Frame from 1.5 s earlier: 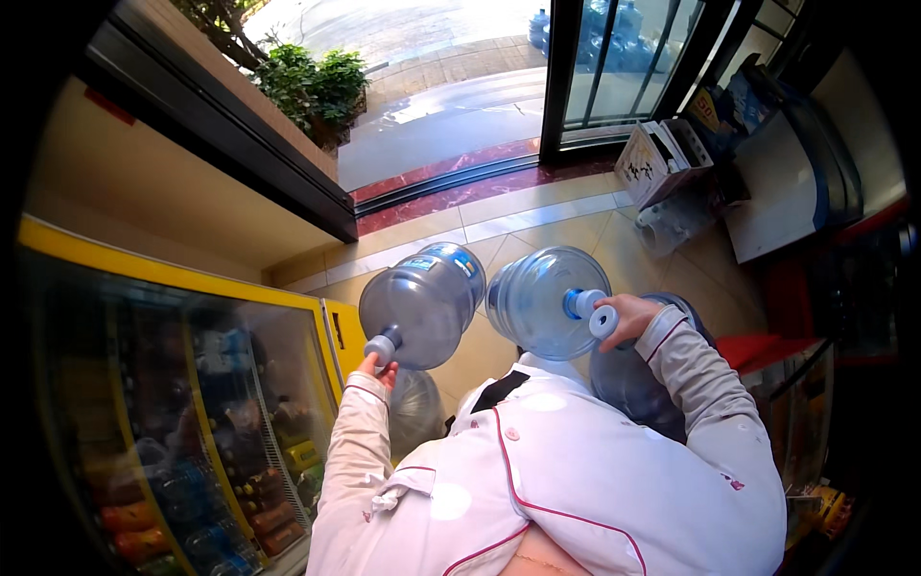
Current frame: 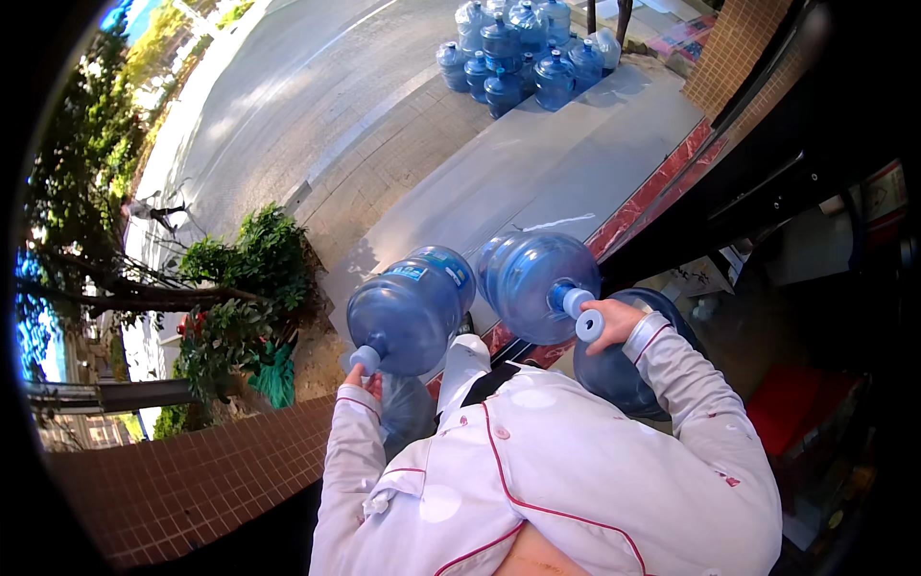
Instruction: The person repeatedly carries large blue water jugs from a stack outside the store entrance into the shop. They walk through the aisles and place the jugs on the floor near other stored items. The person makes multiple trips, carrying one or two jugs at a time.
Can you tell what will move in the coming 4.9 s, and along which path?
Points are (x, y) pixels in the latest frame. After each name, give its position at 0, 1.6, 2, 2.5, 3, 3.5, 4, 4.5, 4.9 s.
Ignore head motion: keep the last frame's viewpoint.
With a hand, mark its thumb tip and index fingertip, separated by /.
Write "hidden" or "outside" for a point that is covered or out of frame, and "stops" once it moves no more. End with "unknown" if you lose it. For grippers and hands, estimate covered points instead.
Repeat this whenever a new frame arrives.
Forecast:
blue water jug with teal label: (412, 310) (496, 91) (502, 79) (520, 69) (526, 74) (541, 79) stops
clear plastic-wrapped water jug: (406, 412) (452, 104) (467, 86) (499, 69) (510, 69) (518, 67) (511, 66) (539, 33) (572, 9)
ribbed blue water jug: (538, 285) (597, 134) (590, 94) (592, 87) (594, 85) (590, 85) (597, 81) (608, 76) (608, 76)
dark blue water jug with grey cap: (633, 357) (569, 148) (582, 99) (609, 85) (613, 78) (602, 78) (608, 80) stops
left hand: (358, 361)/(366, 368) (451, 90)/(450, 97) (471, 88)/(469, 95) (483, 84)/(481, 91) (496, 93)/(494, 99) (505, 97)/(502, 102) (480, 94)/(477, 97) (496, 58)/(497, 59) (530, 35)/(526, 34)
right hand: (591, 352)/(584, 319) (584, 136)/(598, 135) (596, 87)/(604, 88) (598, 79)/(602, 79) (602, 75)/(605, 75) (594, 74)/(598, 75) (605, 69)/(610, 71) (612, 61)/(617, 61) (613, 67)/(621, 70)

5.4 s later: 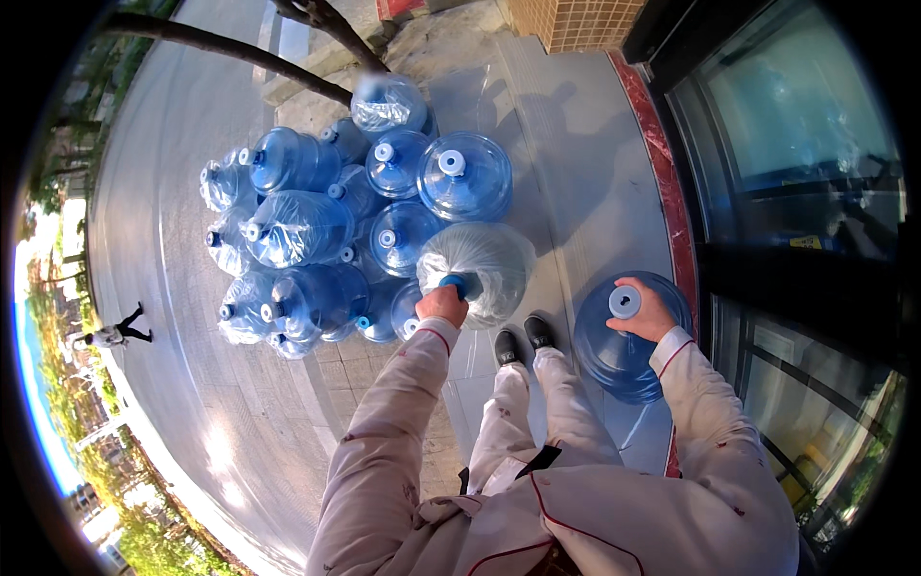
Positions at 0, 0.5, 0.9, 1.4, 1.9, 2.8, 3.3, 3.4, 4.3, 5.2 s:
clear plastic-wrapped water jug: (475, 274) (489, 258) (482, 255) (480, 247) (556, 346) hidden hidden hidden hidden hidden
dark blue water jug with grey cap: (630, 337) (629, 357) (609, 361) (610, 400) (617, 484) outside outside outside (767, 575) hidden
left hand: (462, 301)/(453, 298) (476, 293)/(456, 283) (462, 265)/(462, 271) (449, 240)/(449, 247) (566, 490)/(610, 451) outside outside/(690, 568) outside/(697, 575) (764, 562)/(769, 546) (843, 488)/(841, 480)
right hand: (612, 324)/(618, 286) (608, 362)/(615, 325) (583, 380)/(593, 342) (582, 419)/(599, 384) (593, 509)/(616, 485) outside outside outside outside unknown

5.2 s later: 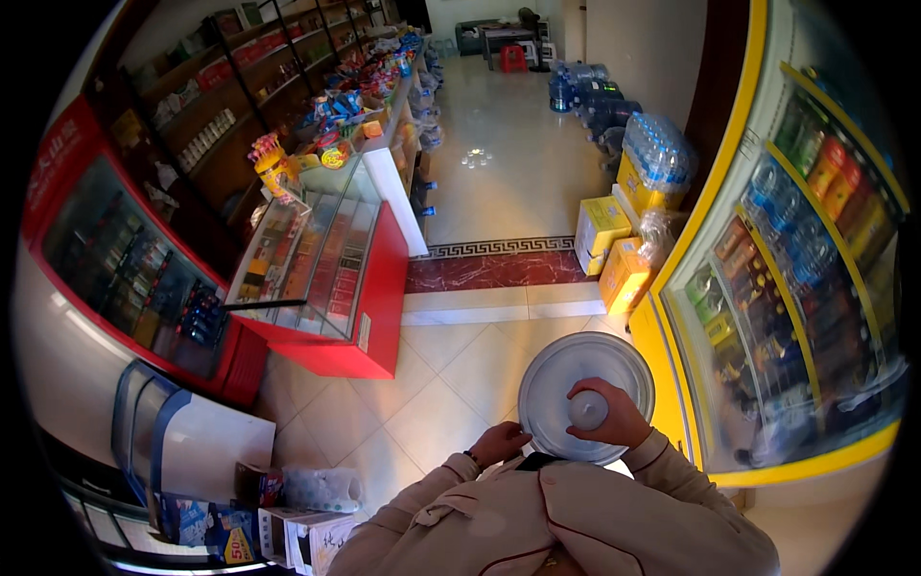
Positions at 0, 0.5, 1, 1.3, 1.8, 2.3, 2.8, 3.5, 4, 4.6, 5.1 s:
dark blue water jug with grey cap: (586, 397) (567, 242) (533, 173) (525, 132) (496, 99) (475, 112) (457, 149) (469, 177) (470, 181) (477, 166) (481, 139)
pale blue water jug with blue neck label: (419, 210) (419, 210) (419, 210) (419, 210) (419, 210) (419, 210) (419, 210) (419, 210) (416, 210) (430, 201) (456, 173)
dark blue water jug with white label: (420, 184) (420, 184) (420, 184) (420, 184) (420, 184) (420, 184) (420, 184) (420, 184) (420, 186) (426, 171) (444, 149)
left hand: (531, 438)/(524, 433) (535, 290)/(523, 290) (512, 216)/(508, 222) (508, 162)/(509, 166) (495, 144)/(493, 156) (465, 186)/(469, 188) (438, 227)/(442, 231) (439, 231)/(440, 231) (434, 223)/(435, 221) (471, 208)/(473, 206) (475, 191)/(476, 190)
right hand: (573, 433)/(578, 394) (557, 237)/(559, 210) (525, 162)/(522, 149) (517, 126)/(514, 114) (500, 104)/(493, 98) (480, 114)/(471, 113) (462, 154)/(454, 156) (453, 189)/(440, 195) (452, 192)/(440, 197) (468, 176)/(456, 178) (475, 149)/(465, 151)

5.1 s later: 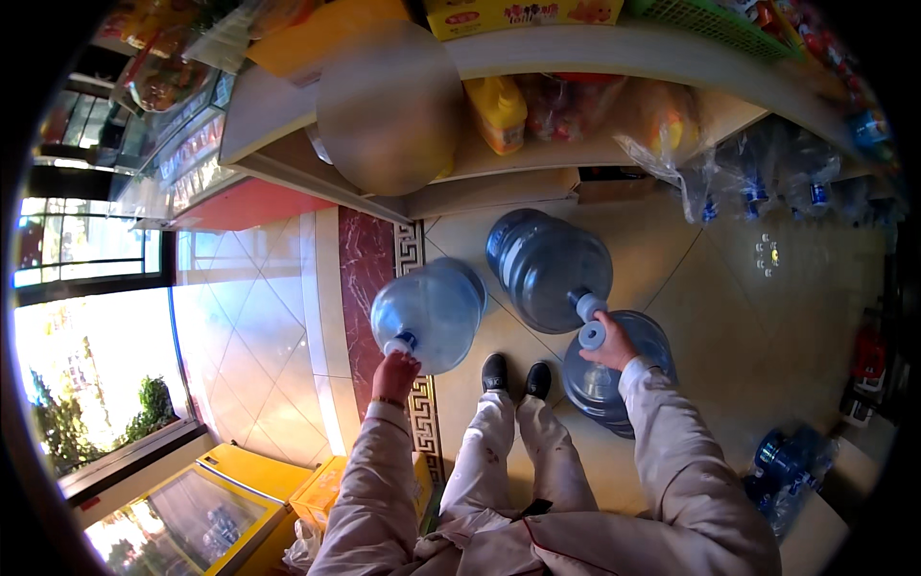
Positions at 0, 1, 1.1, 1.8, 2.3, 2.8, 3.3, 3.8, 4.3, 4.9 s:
dark blue water jug with grey cap: (614, 373) (644, 400) (607, 389) (231, 415) (152, 362) (140, 336) (118, 326) (108, 335) (101, 339) (100, 330)
pale blue water jug with blue neck label: (429, 314) (394, 508) (394, 517) (357, 524) (309, 509) (233, 473) (149, 444) (109, 421) (105, 403) (99, 383)
dark blue water jug with white label: (550, 269) (477, 407) (433, 408) (200, 436) (149, 409) (144, 372) (120, 345) (109, 345) (106, 345) (102, 329)
left hand: (398, 352)/(398, 354) (398, 532)/(399, 533) (404, 537)/(405, 538) (405, 534)/(404, 536) (351, 526)/(350, 528) (267, 498)/(266, 500) (173, 461)/(172, 461) (126, 444)/(125, 444) (117, 414)/(116, 414) (108, 398)/(107, 399)
right hand: (582, 352)/(591, 318) (562, 435)/(534, 389) (530, 432)/(496, 388) (212, 422)/(202, 397) (146, 379)/(146, 371) (136, 351)/(140, 341) (115, 334)/(118, 323) (105, 337)/(106, 328) (98, 338)/(102, 327) (98, 328)/(101, 318)

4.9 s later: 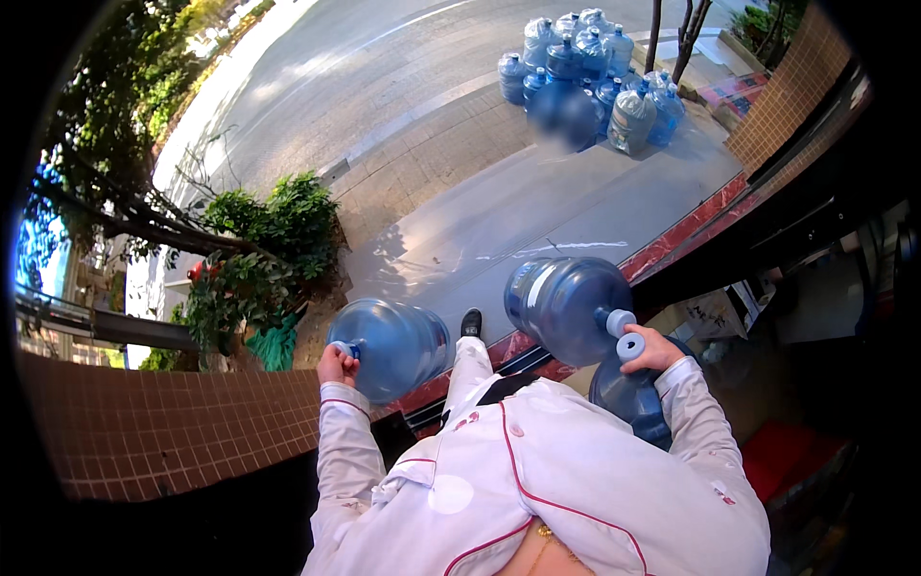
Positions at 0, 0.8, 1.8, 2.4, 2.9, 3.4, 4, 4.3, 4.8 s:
dark blue water jug with grey cap: (630, 396) (590, 285) (584, 161) (600, 156) (610, 159) (595, 128) (588, 128) (577, 126) (619, 112)
pale blue water jug with blue neck label: (389, 348) (423, 190) (497, 115) (512, 109) (530, 108) (531, 119) (548, 93) (593, 53) (667, 77)
dark blue water jug with white label: (570, 308) (578, 216) (606, 133) (611, 136) (618, 145) stops
left hand: (336, 343)/(338, 351) (399, 162)/(398, 164) (488, 85)/(485, 84) (503, 82)/(501, 81) (522, 85)/(521, 85) (530, 103)/(528, 105) (547, 69)/(547, 69) (589, 19)/(593, 19) (668, 47)/(674, 45)
right hand: (624, 371)/(622, 333) (593, 260)/(610, 242) (603, 140)/(618, 140) (605, 133)/(617, 138) (608, 136)/(623, 142) (614, 120)/(626, 122) (596, 126)/(613, 130) (589, 126)/(606, 132) (617, 111)/(633, 116)

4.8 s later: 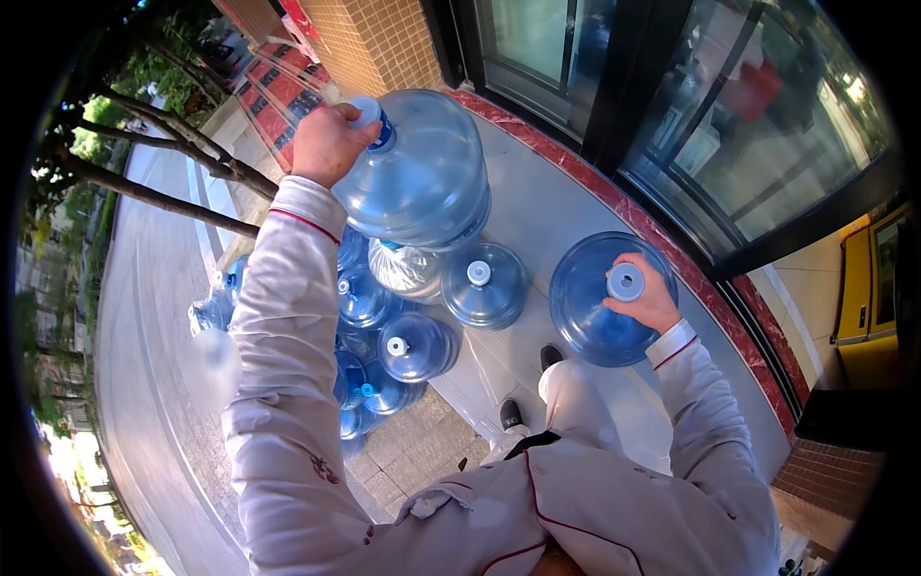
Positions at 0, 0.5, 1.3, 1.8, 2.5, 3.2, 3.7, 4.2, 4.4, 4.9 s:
dark blue water jug with grey cap: (612, 298) (597, 266) (585, 310) (632, 358) (824, 425) (868, 386) hidden hidden hidden hidden
pale blue water jug with blue neck label: (412, 170) (460, 195) (467, 189) (467, 189) (467, 189) hidden hidden hidden hidden hidden
left hand: (377, 127)/(354, 116) (440, 173)/(426, 172) (552, 347)/(558, 289) (616, 378)/(625, 344) (801, 430)/(821, 418) (850, 347)/(850, 346) (887, 293)/(884, 298) (870, 221)/(865, 216) (856, 190)/(851, 187) unknown
right hand: (609, 302)/(619, 265) (589, 288)/(596, 255) (570, 325)/(587, 290) (603, 382)/(647, 329) (819, 430)/(836, 420) (884, 374)/(888, 371) unknown

